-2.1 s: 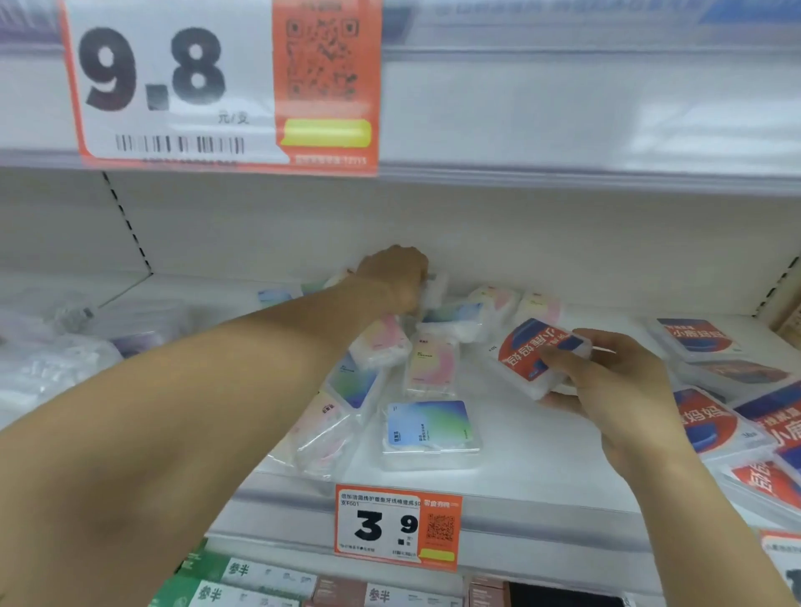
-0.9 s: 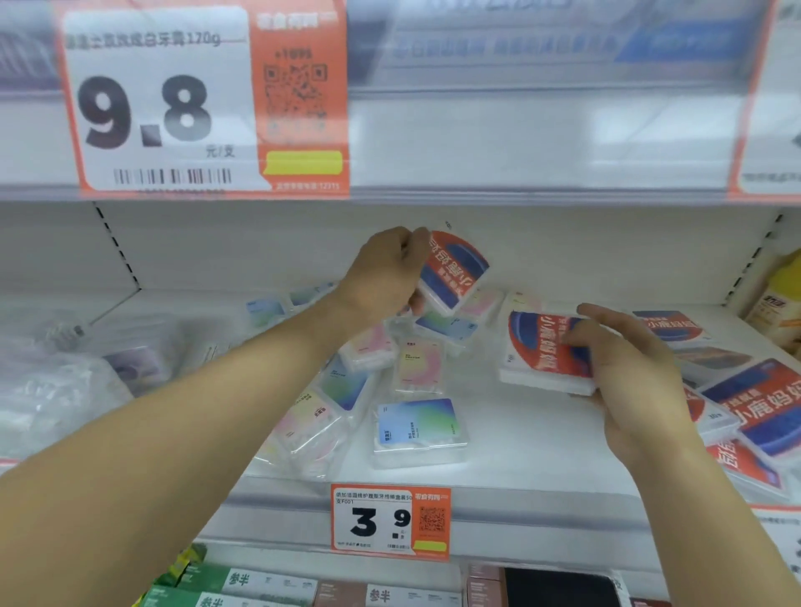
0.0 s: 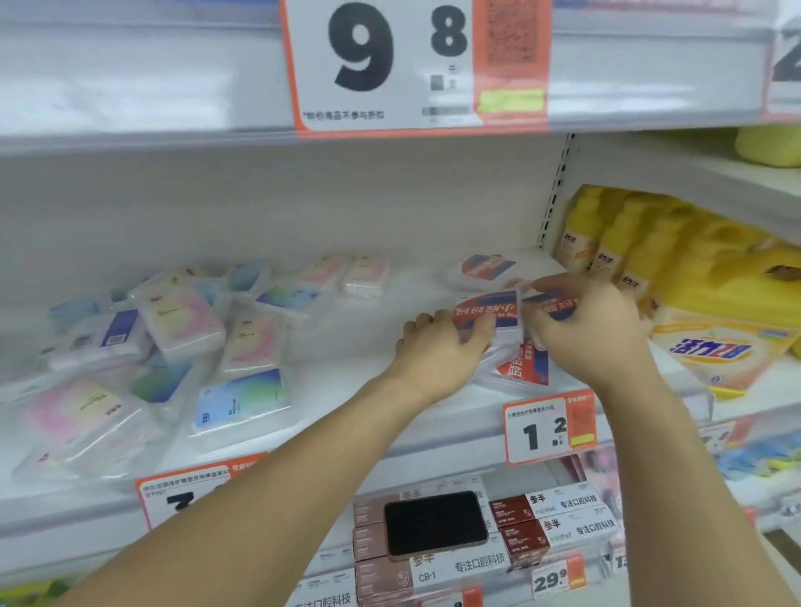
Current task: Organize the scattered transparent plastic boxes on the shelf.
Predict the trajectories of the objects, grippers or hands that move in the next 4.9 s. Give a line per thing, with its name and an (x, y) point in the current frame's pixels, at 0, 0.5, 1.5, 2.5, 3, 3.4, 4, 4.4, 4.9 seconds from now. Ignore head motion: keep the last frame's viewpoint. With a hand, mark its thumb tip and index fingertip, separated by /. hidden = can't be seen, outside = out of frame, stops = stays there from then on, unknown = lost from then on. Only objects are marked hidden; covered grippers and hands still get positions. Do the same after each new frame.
red and blue floss box: (551, 307) (533, 311) stops
red and blue floss box: (488, 317) (430, 314) stops
red and blue floss box: (100, 338) (100, 338) (100, 338) (100, 338) (90, 338) (115, 338) (169, 314) (245, 301) (536, 250)
blue and green plastic box: hidden hidden (240, 294) (268, 269) stops
pink and yellow plastic box: (182, 320) (182, 320) (182, 320) (182, 320) (150, 370) (226, 329) hidden hidden hidden
left hand: (487, 319)/(455, 336) (228, 330)/(228, 300) (140, 376)/(138, 330) (130, 367)/(133, 326) (9, 340)/(22, 310) (64, 351)/(70, 328) (63, 344)/(87, 358) (77, 290)/(115, 295) (339, 347)/(327, 313)
right hand: (525, 300)/(522, 290) (315, 305)/(314, 277) (239, 300)/(258, 288) (309, 306)/(316, 286) (59, 426)/(76, 346) (172, 366)/(160, 323) (157, 261)/(141, 283) (251, 243)/(233, 282) (510, 238)/(559, 224)

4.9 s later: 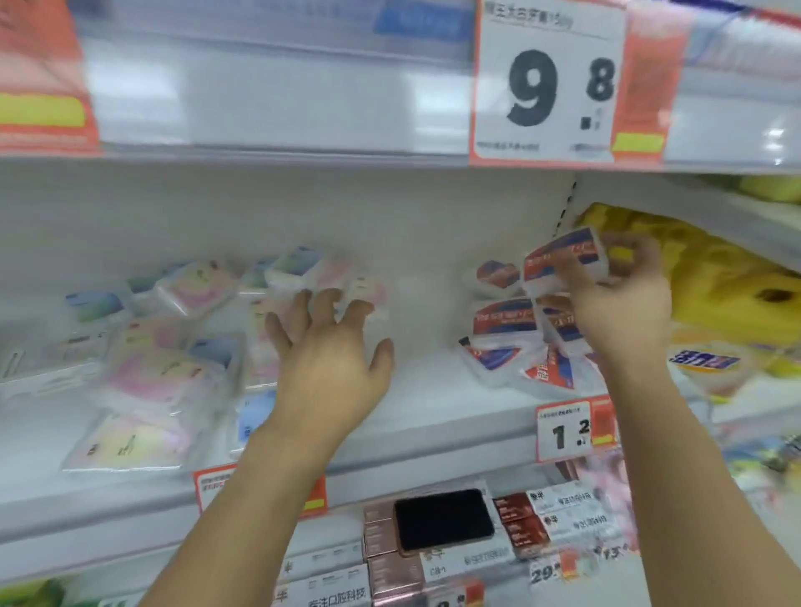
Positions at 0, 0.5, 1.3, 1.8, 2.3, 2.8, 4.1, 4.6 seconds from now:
red and blue floss box: (564, 263) (493, 273) hidden hidden hidden hidden (448, 274) (448, 274)
pink and yellow plastic box: (156, 382) (156, 382) (156, 382) (156, 382) (156, 382) (156, 382) (190, 393) (197, 382)
blue and green plastic box: (254, 419) (254, 419) (254, 419) (254, 419) (254, 419) (254, 419) (254, 419) (289, 413)
blue and green plastic box: (53, 363) (53, 363) (77, 359) (92, 356) (111, 324) (122, 325) (176, 318) (176, 318)
pink and yellow plastic box: hidden hidden (250, 323) (250, 323) (250, 323) hidden (279, 334) (259, 328)
pink and yellow plastic box: (196, 287) (196, 287) (203, 291) (296, 249) (272, 282) hidden hidden hidden
left hand: (386, 347)/(366, 313) (307, 328)/(300, 312) (128, 344)/(124, 334) (79, 374)/(59, 348) (92, 311)/(106, 312) (115, 341)/(112, 306) (172, 364)/(146, 317) (183, 358)/(138, 326)
right hand: (554, 252)/(595, 242) (490, 262)/(489, 252) (176, 321)/(176, 280) (252, 229)/(273, 215) (246, 306)/(238, 275) (79, 284)/(73, 275) (272, 374)/(302, 304) (258, 441)/(282, 360)

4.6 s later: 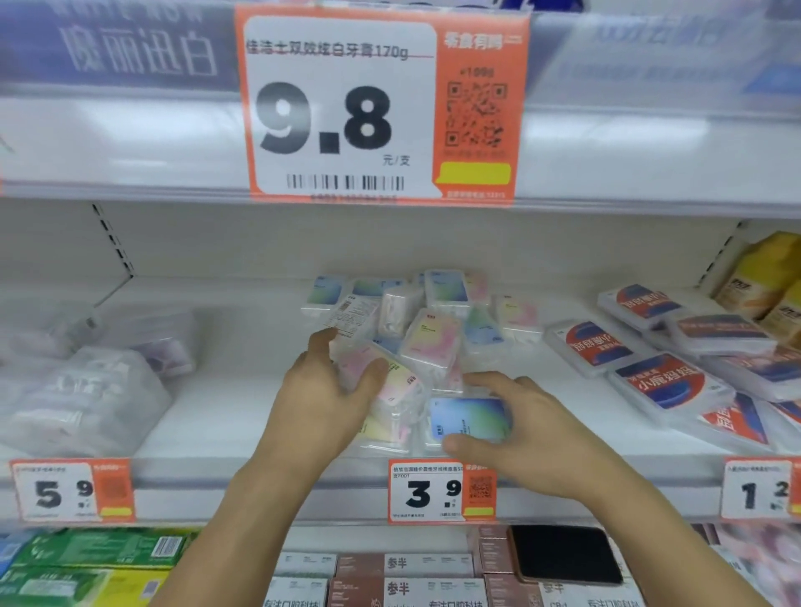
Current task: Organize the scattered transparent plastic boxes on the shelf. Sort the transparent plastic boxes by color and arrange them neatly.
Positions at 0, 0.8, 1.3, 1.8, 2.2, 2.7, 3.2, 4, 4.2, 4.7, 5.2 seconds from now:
red and blue floss box: (593, 345) (627, 320) (628, 334) hidden hidden hidden hidden hidden hidden hidden hidden
clear pack with purple label: hidden hidden hidden hidden (42, 403) (16, 383) (28, 350) (23, 396) (45, 403) stops
clear pack with purple label: (94, 400) (94, 400) (94, 400) (97, 391) (99, 383) (140, 391) (74, 432) (131, 391) (141, 384) (155, 371) (67, 389)
left hand: (380, 357)/(338, 324) (430, 380)/(423, 349) (431, 384)/(420, 349) (111, 330)/(123, 335) (32, 428)/(19, 374) outside outside outside outside (7, 404)/(12, 361) (42, 401)/(10, 338)
right hand: (445, 442)/(456, 369) (610, 332)/(617, 313) (605, 354)/(625, 320) (203, 394)/(201, 351) (59, 415)/(99, 333) (165, 411)/(153, 329) outside outside/(9, 352) (85, 413)/(150, 327) (144, 326)/(142, 332) (87, 303)/(99, 352)

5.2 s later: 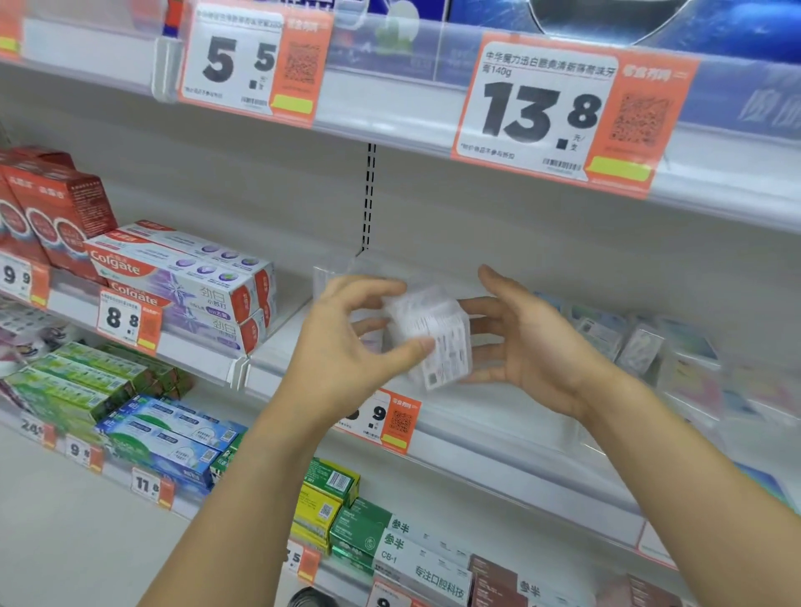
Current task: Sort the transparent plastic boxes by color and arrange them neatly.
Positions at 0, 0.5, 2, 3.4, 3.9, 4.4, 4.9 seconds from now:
clear pack with purple label: (428, 335) (440, 321) (423, 367) stops
clear pack with purple label: (338, 278) (338, 278) (338, 278) (383, 254) (374, 241) (368, 277) (378, 298)
clear pack with purple label: hidden hidden (420, 304) (441, 311) stops
left hand: (431, 341)/(410, 286) (430, 329)/(426, 319) (352, 317)/(356, 291) (359, 266)/(346, 216) (372, 250)/(350, 213) (357, 277)/(366, 254) (372, 288)/(372, 284)
right hand: (471, 275)/(439, 312) (466, 360)/(450, 304) (417, 288)/(416, 259) (386, 252)/(396, 219) (382, 275)/(396, 193) (379, 279)/(378, 229) (427, 294)/(432, 266)

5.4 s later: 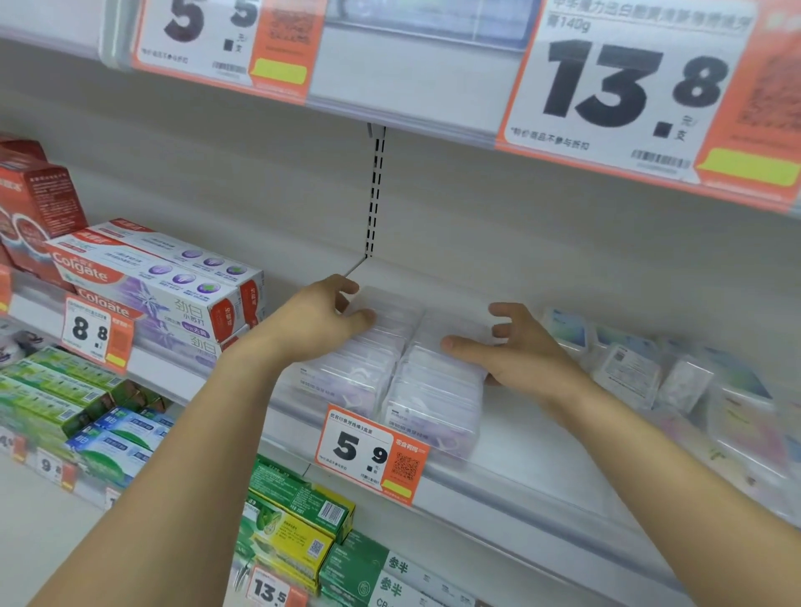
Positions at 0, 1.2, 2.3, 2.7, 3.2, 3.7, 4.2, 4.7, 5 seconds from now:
pink and yellow plastic box: hidden hidden (670, 449) (681, 460) (620, 456) (655, 463) (754, 450) outside outside
pink and yellow plastic box: hidden hidden (743, 512) (743, 512) (743, 512) (743, 512) outside outside outside
pink and yellow plastic box: hidden hidden (795, 436) (775, 432) (746, 423) stops
left hand: (375, 310)/(363, 286) (476, 265)/(472, 262) (716, 495)/(695, 418) (789, 545)/(670, 417) (679, 535)/(638, 417) (739, 550)/(670, 440) outside/(770, 427) outside outside
right hand: (440, 342)/(483, 307) (593, 358)/(604, 336) outside (783, 471)/(790, 412) outside/(786, 481) outside outside outside outside

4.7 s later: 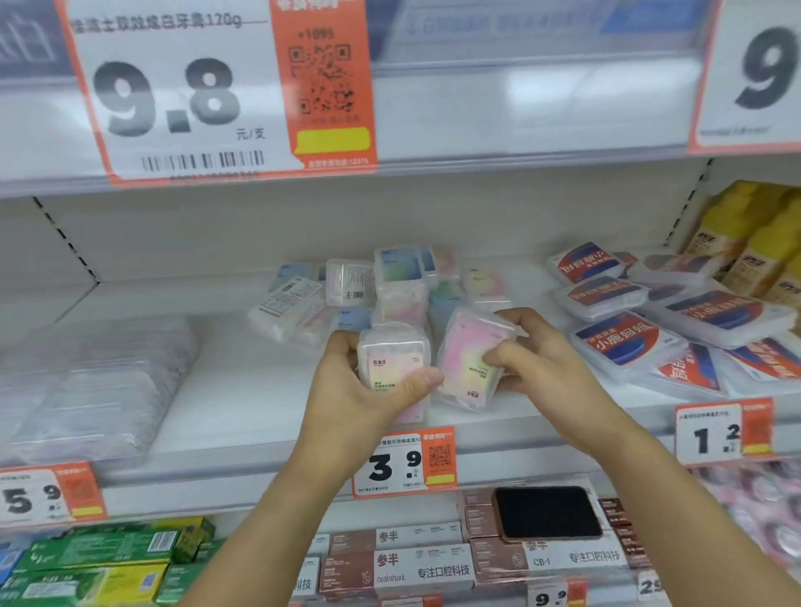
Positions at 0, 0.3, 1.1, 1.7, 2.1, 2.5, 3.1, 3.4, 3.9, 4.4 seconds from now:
pink and yellow plastic box: (394, 365) (412, 376) (428, 387) (439, 392) stops
pink and yellow plastic box: (473, 359) (494, 371) (499, 385) (508, 389) stops
blue and green plastic box: (287, 307) (287, 307) (287, 307) (287, 307) (292, 293) (256, 294) (254, 327) (272, 391) (292, 405) (296, 407)
blue and green plastic box: (399, 265) (399, 265) (399, 265) (399, 265) (400, 260) (401, 256) (359, 284) (347, 346) (354, 395) (364, 400)
left hand: (441, 379)/(393, 340) (451, 379)/(421, 339) (454, 370)/(451, 366) (438, 324)/(444, 343) (308, 299)/(292, 274) (252, 290)/(240, 277) (255, 284)/(228, 295) (309, 347)/(296, 345) (307, 350)/(318, 375) (323, 352)/(333, 368)
right hand: (487, 353)/(480, 324) (493, 385)/(493, 320) (496, 417)/(486, 375) (523, 326)/(512, 279) (360, 254)/(385, 213) (383, 276)/(414, 205) (367, 282)/(368, 254) (347, 357)/(354, 314) (330, 393)/(359, 379) (340, 382)/(366, 376)

